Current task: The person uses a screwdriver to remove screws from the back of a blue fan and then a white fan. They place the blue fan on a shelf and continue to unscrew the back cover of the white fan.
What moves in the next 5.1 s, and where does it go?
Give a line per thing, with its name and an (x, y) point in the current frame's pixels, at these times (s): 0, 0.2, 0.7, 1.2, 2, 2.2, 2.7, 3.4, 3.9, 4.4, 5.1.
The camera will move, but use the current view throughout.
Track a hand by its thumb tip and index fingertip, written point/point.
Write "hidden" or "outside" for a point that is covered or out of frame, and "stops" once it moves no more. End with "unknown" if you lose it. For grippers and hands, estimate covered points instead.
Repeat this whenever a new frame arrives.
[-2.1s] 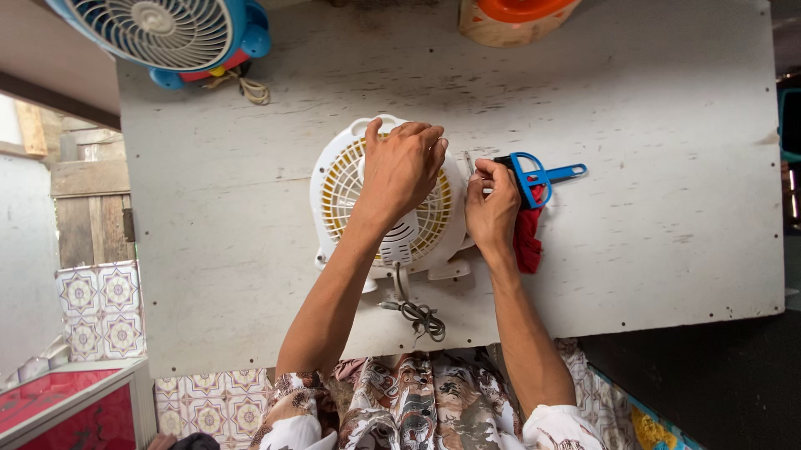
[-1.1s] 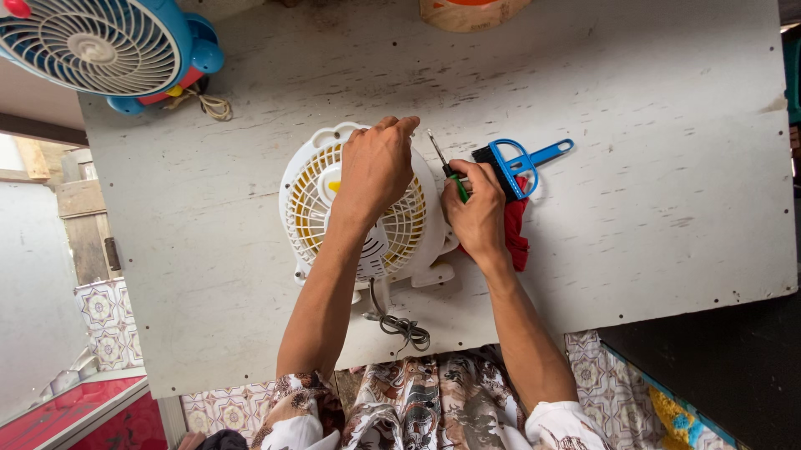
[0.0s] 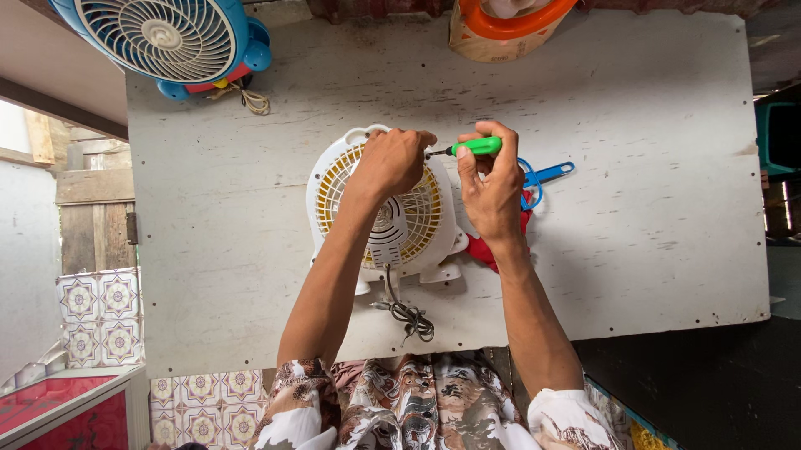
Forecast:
left hand: (409, 155)/(432, 139) (414, 151)/(434, 140) (424, 157)/(438, 146) (427, 159)/(439, 154) (424, 157)/(428, 160) (427, 156)/(440, 146) (427, 151)/(438, 139) (431, 164)/(431, 148) (427, 164)/(414, 160) (428, 160)/(416, 156) (426, 163)/(434, 141)
right hand: (462, 148)/(480, 126) (460, 148)/(477, 127) (455, 152)/(471, 129) (447, 151)/(461, 131) (445, 151)/(449, 130) (449, 147)/(453, 125) (456, 149)/(459, 130) (445, 158)/(446, 128) (447, 158)/(442, 118) (447, 156)/(446, 116) (451, 158)/(451, 124)

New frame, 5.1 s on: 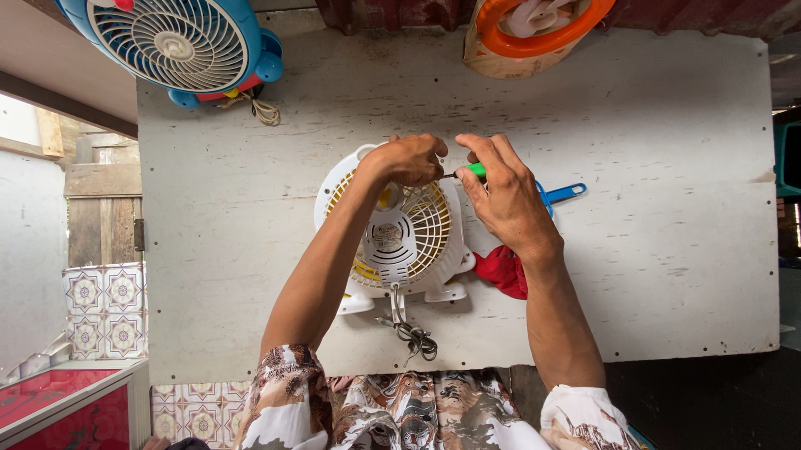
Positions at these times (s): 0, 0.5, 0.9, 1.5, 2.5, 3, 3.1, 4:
left hand: (432, 175)/(441, 153) (426, 173)/(440, 164) (427, 173)/(439, 170) (431, 173)/(443, 163) (427, 174)/(442, 163) (425, 172)/(426, 179) stops
right hand: (458, 174)/(459, 140) (453, 180)/(449, 151) (450, 180)/(453, 147) (459, 178)/(455, 144) (454, 184)/(451, 157) (454, 183)/(453, 149) (456, 182)/(452, 148) (459, 175)/(469, 136)

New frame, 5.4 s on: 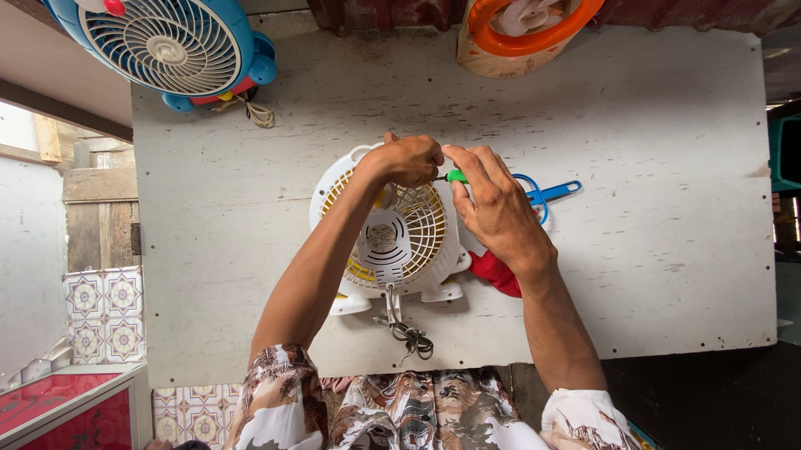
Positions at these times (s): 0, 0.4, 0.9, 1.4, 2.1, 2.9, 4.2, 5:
green-handled screwdriver: (456, 176) (450, 176) (450, 180) (455, 180) (454, 178) (457, 176) (474, 168) (415, 157)
left hand: (425, 173)/(439, 163) (430, 173)/(427, 178) (426, 172)/(420, 177) (430, 171)/(424, 178) (426, 176)/(435, 166) (427, 172)/(438, 161) (433, 173)/(438, 156) (376, 150)/(382, 152)
right hand: (450, 185)/(445, 148) (447, 189)/(438, 158) (447, 191)/(437, 155) (442, 192)/(443, 155) (452, 191)/(449, 158) (461, 190)/(450, 156) (480, 179)/(475, 145) (425, 168)/(425, 134)

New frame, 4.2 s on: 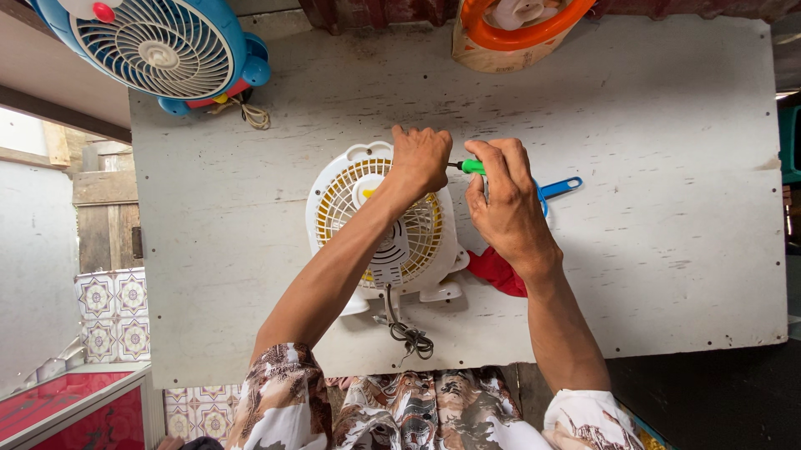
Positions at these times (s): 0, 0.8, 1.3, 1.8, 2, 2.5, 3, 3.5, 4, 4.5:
green-handled screwdriver: (469, 166) (407, 157) (261, 213) (220, 249) (221, 249) (230, 240) (256, 224) (287, 200) stops
left hand: (431, 171)/(436, 154) (371, 149)/(378, 151) (268, 199)/(277, 197) (243, 232)/(250, 229) (246, 234)/(253, 229) (254, 231)/(259, 229) (273, 214)/(280, 208) (302, 197)/(311, 188) (306, 199)/(308, 181) (309, 199)/(309, 184)
right hand: (476, 178)/(469, 143) (418, 168)/(416, 133) (272, 222)/(257, 199) (233, 258)/(218, 243) (239, 259)/(220, 243) (243, 252)/(234, 237) (259, 228)/(253, 207) (289, 200)/(286, 175) (294, 202)/(289, 178) (285, 213)/(285, 191)

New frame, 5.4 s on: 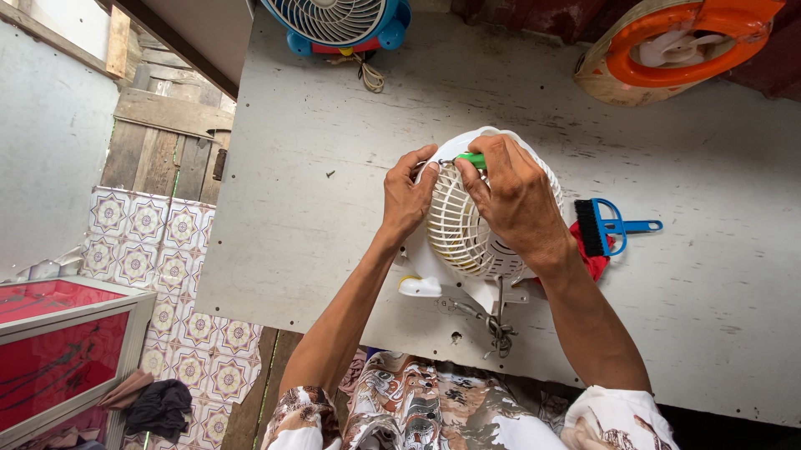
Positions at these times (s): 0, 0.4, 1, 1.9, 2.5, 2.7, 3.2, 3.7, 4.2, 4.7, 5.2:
green-handled screwdriver: (464, 161) (465, 166) (469, 167) (466, 171) (464, 171) (463, 170) (463, 172) (462, 167) (460, 159) (456, 149) (455, 146)
left hand: (434, 166)/(433, 147) (436, 167)/(435, 149) (432, 174)/(441, 162) (429, 175)/(439, 163) (428, 174)/(437, 165) (429, 175)/(440, 161) (432, 173)/(441, 161) (431, 170)/(441, 161) (431, 165)/(442, 154) stops
right hand: (458, 166)/(474, 151) (462, 176)/(470, 150) (461, 175)/(473, 147) (451, 184)/(466, 143) (453, 184)/(466, 148) (456, 183)/(463, 143) (448, 188)/(458, 147) (456, 179)/(453, 139) (453, 168)/(452, 128) (457, 158)/(447, 123) (453, 155)/(443, 122)

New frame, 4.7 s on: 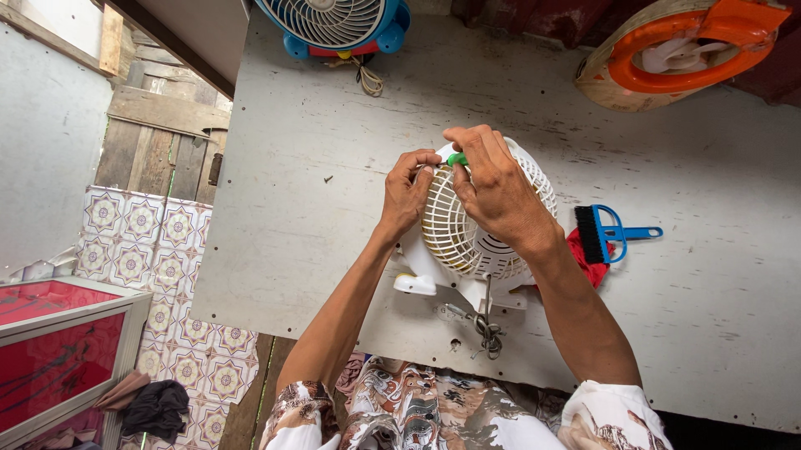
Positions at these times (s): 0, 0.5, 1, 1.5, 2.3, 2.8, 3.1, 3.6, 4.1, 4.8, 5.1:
green-handled screwdriver: (454, 160) (453, 156) (444, 155) (446, 155) (387, 174) (319, 192) (311, 196) (317, 197) (375, 178) (555, 157) (543, 145)
left hand: (430, 168)/(439, 161) (430, 167)/(439, 158) (430, 168)/(437, 162) (432, 170)/(439, 163) (381, 179)/(386, 173) (328, 192)/(333, 187) (321, 197)/(325, 192) (322, 201)/(326, 192) (370, 179)/(375, 171) (503, 147)/(513, 139) (496, 138)/(504, 130)
right hand: (455, 169)/(446, 134) (451, 165)/(441, 133) (446, 164)/(432, 135) (443, 167)/(433, 134) (388, 181)/(377, 158) (323, 199)/(319, 188) (318, 203)/(313, 195) (320, 206)/(320, 196) (374, 188)/(373, 166) (550, 158)/(573, 138) (540, 147)/(554, 129)

